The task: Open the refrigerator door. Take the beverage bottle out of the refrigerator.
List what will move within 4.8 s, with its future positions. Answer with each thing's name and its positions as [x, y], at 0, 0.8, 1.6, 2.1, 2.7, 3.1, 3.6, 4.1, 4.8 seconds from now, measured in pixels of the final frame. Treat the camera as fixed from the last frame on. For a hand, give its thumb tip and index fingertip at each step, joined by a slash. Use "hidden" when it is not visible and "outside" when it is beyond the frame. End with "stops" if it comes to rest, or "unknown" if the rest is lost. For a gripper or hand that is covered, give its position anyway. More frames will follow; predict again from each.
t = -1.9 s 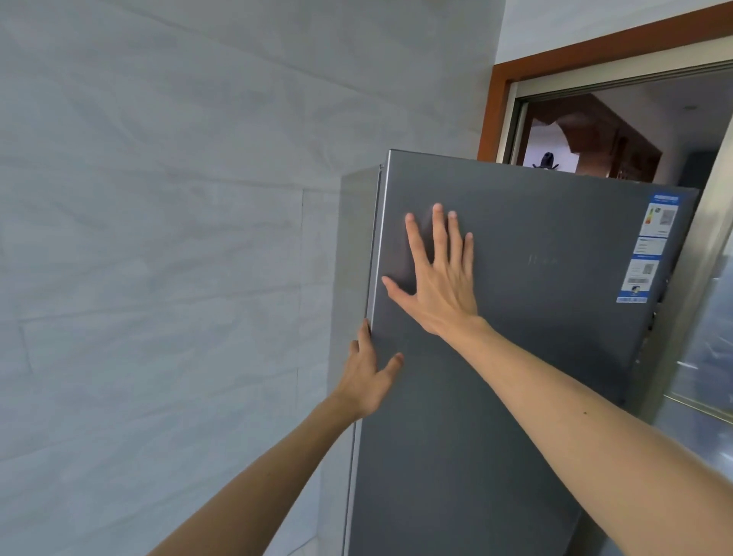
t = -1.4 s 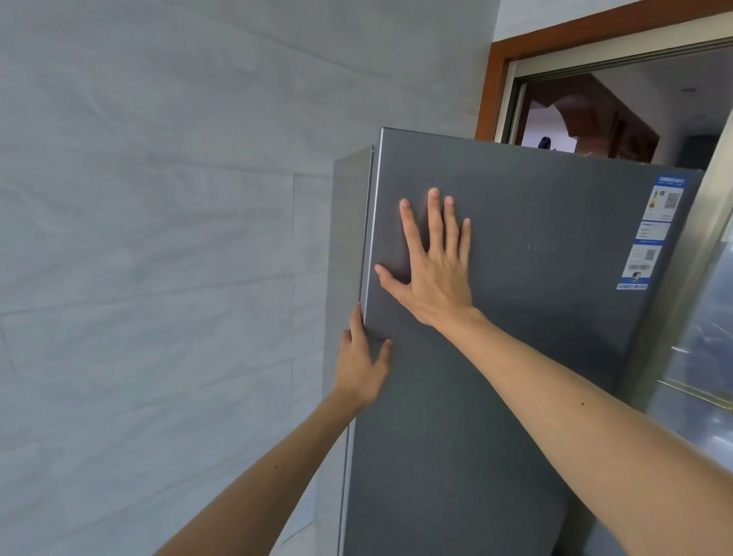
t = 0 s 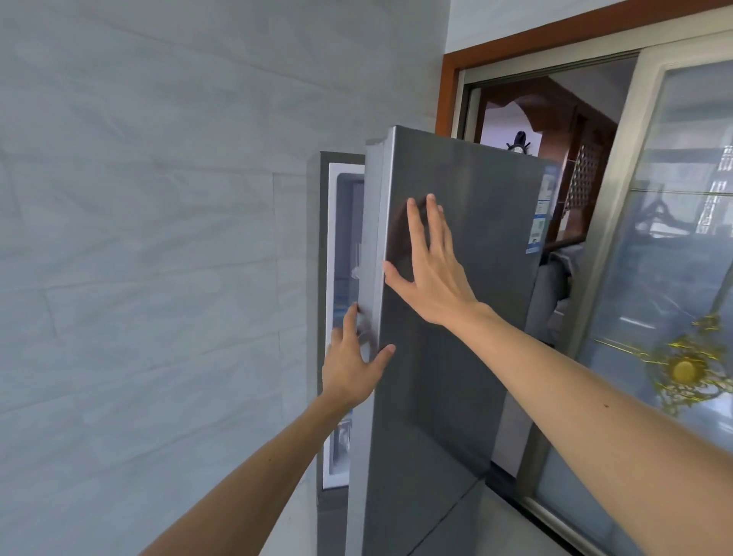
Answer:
gray refrigerator door: [452, 344] [519, 395] [580, 379] [583, 373] [561, 311] stops
left hand: [397, 341]/[357, 298] [613, 444]/[531, 378] outside/[714, 382] outside outside/[712, 378] [498, 381]/[472, 319] [350, 352]/[336, 299] [345, 342]/[337, 297] [385, 304]/[372, 271]
right hand: [383, 260]/[413, 200] [605, 327]/[669, 242] outside outside outside [583, 348]/[598, 273] [423, 342]/[431, 287] [405, 323]/[422, 270] [426, 294]/[435, 258]

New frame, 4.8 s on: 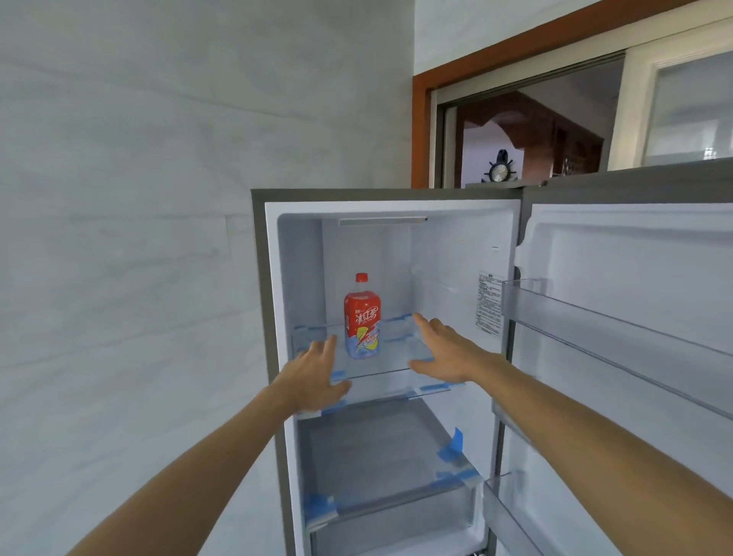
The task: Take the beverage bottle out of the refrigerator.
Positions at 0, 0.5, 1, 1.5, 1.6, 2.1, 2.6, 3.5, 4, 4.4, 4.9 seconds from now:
red-labeled beverage bottle: [362, 321] [362, 321] [362, 321] [363, 318] [364, 318] [365, 318] [376, 309] [380, 325] [368, 331] [356, 353] [456, 411]
red bottle cap: [362, 277] [362, 277] [362, 277] [362, 277] [362, 277] [364, 277] [375, 262] [379, 264] [365, 262] [355, 277] [460, 312]
left hand: [353, 382]/[336, 333] [368, 366]/[348, 327] [368, 347]/[353, 319] [368, 342]/[348, 324] [369, 343]/[349, 325] [370, 339]/[343, 326] [342, 316]/[352, 329] [339, 335]/[356, 347] [323, 336]/[346, 352] [321, 344]/[350, 367] [409, 384]/[447, 422]
right hand: [407, 363]/[415, 311] [418, 361]/[421, 321] [406, 345]/[410, 313] [364, 312]/[373, 285] [359, 314]/[364, 285] [359, 313]/[361, 291] [369, 300]/[371, 278] [372, 313]/[376, 277] [353, 317]/[365, 277] [337, 335]/[363, 291] [429, 392]/[473, 337]

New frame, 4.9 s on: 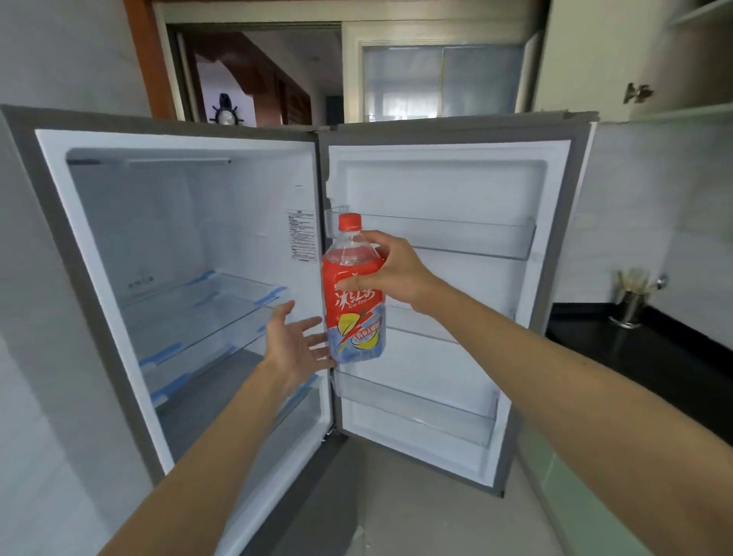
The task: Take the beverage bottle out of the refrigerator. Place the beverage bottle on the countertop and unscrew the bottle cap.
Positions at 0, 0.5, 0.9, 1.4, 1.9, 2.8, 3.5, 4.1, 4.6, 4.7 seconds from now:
red-labeled beverage bottle: [354, 298] [559, 322] outside hidden hidden hidden hidden hidden hidden hidden
red bottle cap: [350, 222] [569, 234] outside hidden hidden hidden hidden hidden hidden hidden
left hand: [299, 303]/[329, 322] [477, 314]/[498, 335] [695, 370]/[716, 402] outside unknown
right hand: [339, 289]/[348, 245] [535, 304]/[548, 254] outside unknown

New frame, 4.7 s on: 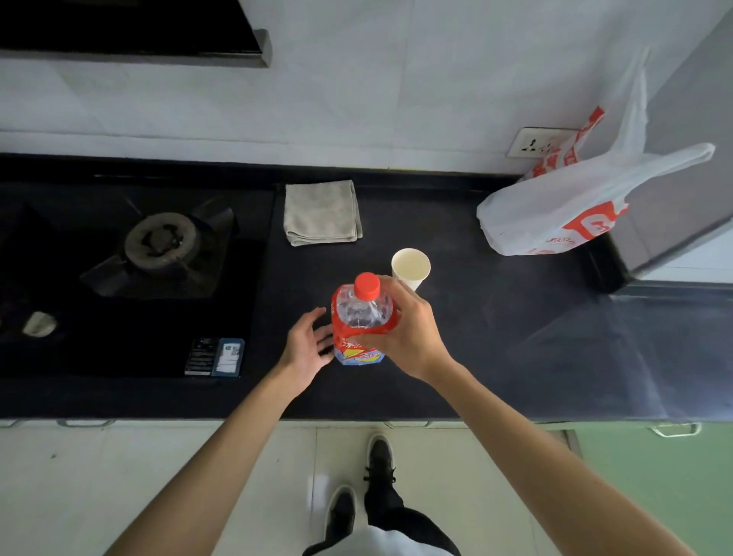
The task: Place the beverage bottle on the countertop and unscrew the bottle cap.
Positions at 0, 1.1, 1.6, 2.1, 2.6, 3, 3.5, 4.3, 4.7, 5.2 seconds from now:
red-labeled beverage bottle: [362, 323] [352, 312] [347, 313] [344, 314] [350, 316] stops
red bottle cap: [366, 285] [355, 290] [348, 280] [346, 281] [349, 281] [355, 277] [355, 279] [354, 281] [387, 264] [454, 352]
left hand: [318, 313]/[331, 314] [344, 340]/[338, 293] [364, 340]/[353, 281] [362, 340]/[352, 283] stops
right hand: [349, 334]/[365, 285] [337, 340]/[349, 283] [332, 279]/[377, 302] [336, 276]/[371, 299] [341, 295]/[350, 273] [365, 316]/[337, 284] [351, 305]/[341, 278] [339, 290]/[357, 278] [378, 283]/[379, 264] [445, 366]/[455, 361]

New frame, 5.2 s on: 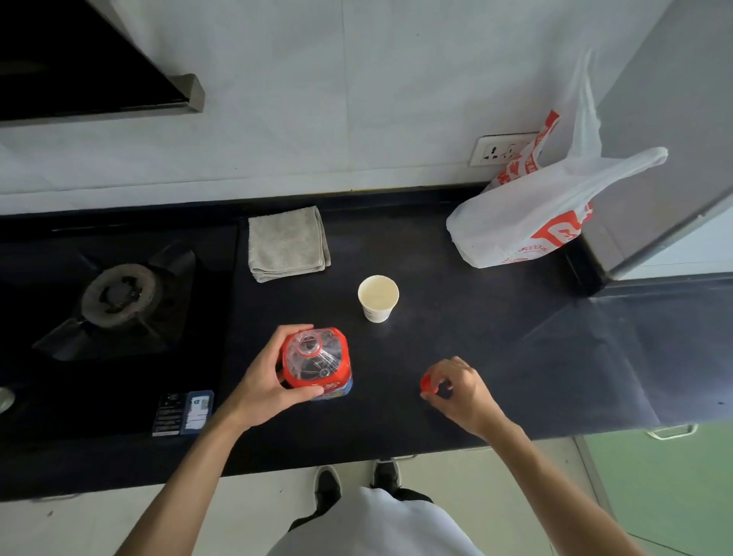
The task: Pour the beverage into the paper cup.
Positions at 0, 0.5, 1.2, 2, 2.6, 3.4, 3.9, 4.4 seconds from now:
red-labeled beverage bottle: [317, 362] [321, 361] [319, 361] [319, 360] [319, 306] [285, 191] [284, 158] [281, 156]
white paper cup: [378, 298] [378, 298] [378, 296] [385, 309] [418, 265] [436, 192] [451, 183] [439, 188]
left hand: [327, 391]/[314, 330] [331, 390]/[315, 330] [328, 391]/[313, 330] [335, 384]/[310, 328] [344, 325]/[324, 254] [334, 216]/[342, 122] [332, 189]/[356, 104] [322, 194]/[353, 112]
right hand: [423, 397]/[432, 391] [425, 398]/[427, 372] [373, 319]/[384, 275] [375, 327]/[392, 282] [406, 290]/[421, 226] [422, 222]/[432, 141] [432, 212]/[445, 128] [424, 217]/[435, 134]

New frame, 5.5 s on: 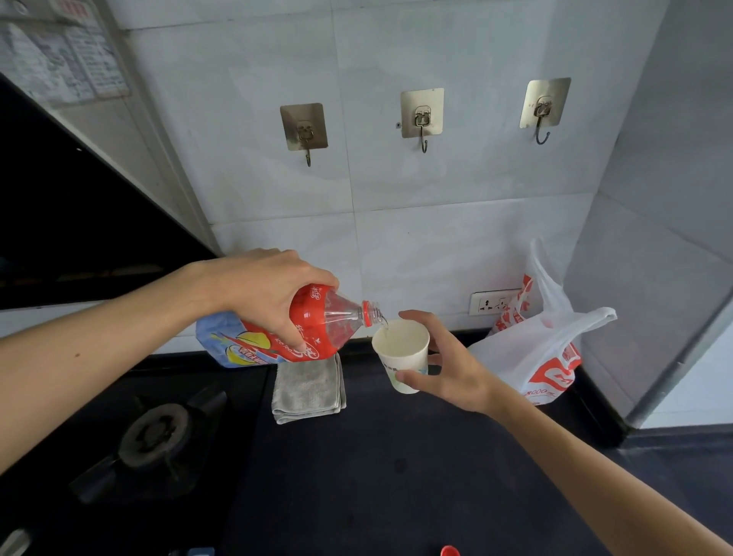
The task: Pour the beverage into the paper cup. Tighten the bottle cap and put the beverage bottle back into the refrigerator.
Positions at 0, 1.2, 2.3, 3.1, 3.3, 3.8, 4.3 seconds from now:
red-labeled beverage bottle: [286, 329] [315, 423] [306, 493] [295, 510] stops
white paper cup: [402, 353] [395, 336] [404, 399] [408, 401] [409, 404] stops
left hand: [312, 351]/[337, 294] [330, 434]/[311, 376] [316, 518]/[303, 452] [303, 543]/[294, 472] [302, 543]/[293, 471] stops
right hand: [396, 375]/[401, 316] [391, 355]/[401, 307] [399, 419]/[414, 383] [404, 419]/[422, 388] [404, 421]/[423, 390] [415, 440]/[448, 399] outside/[443, 532]

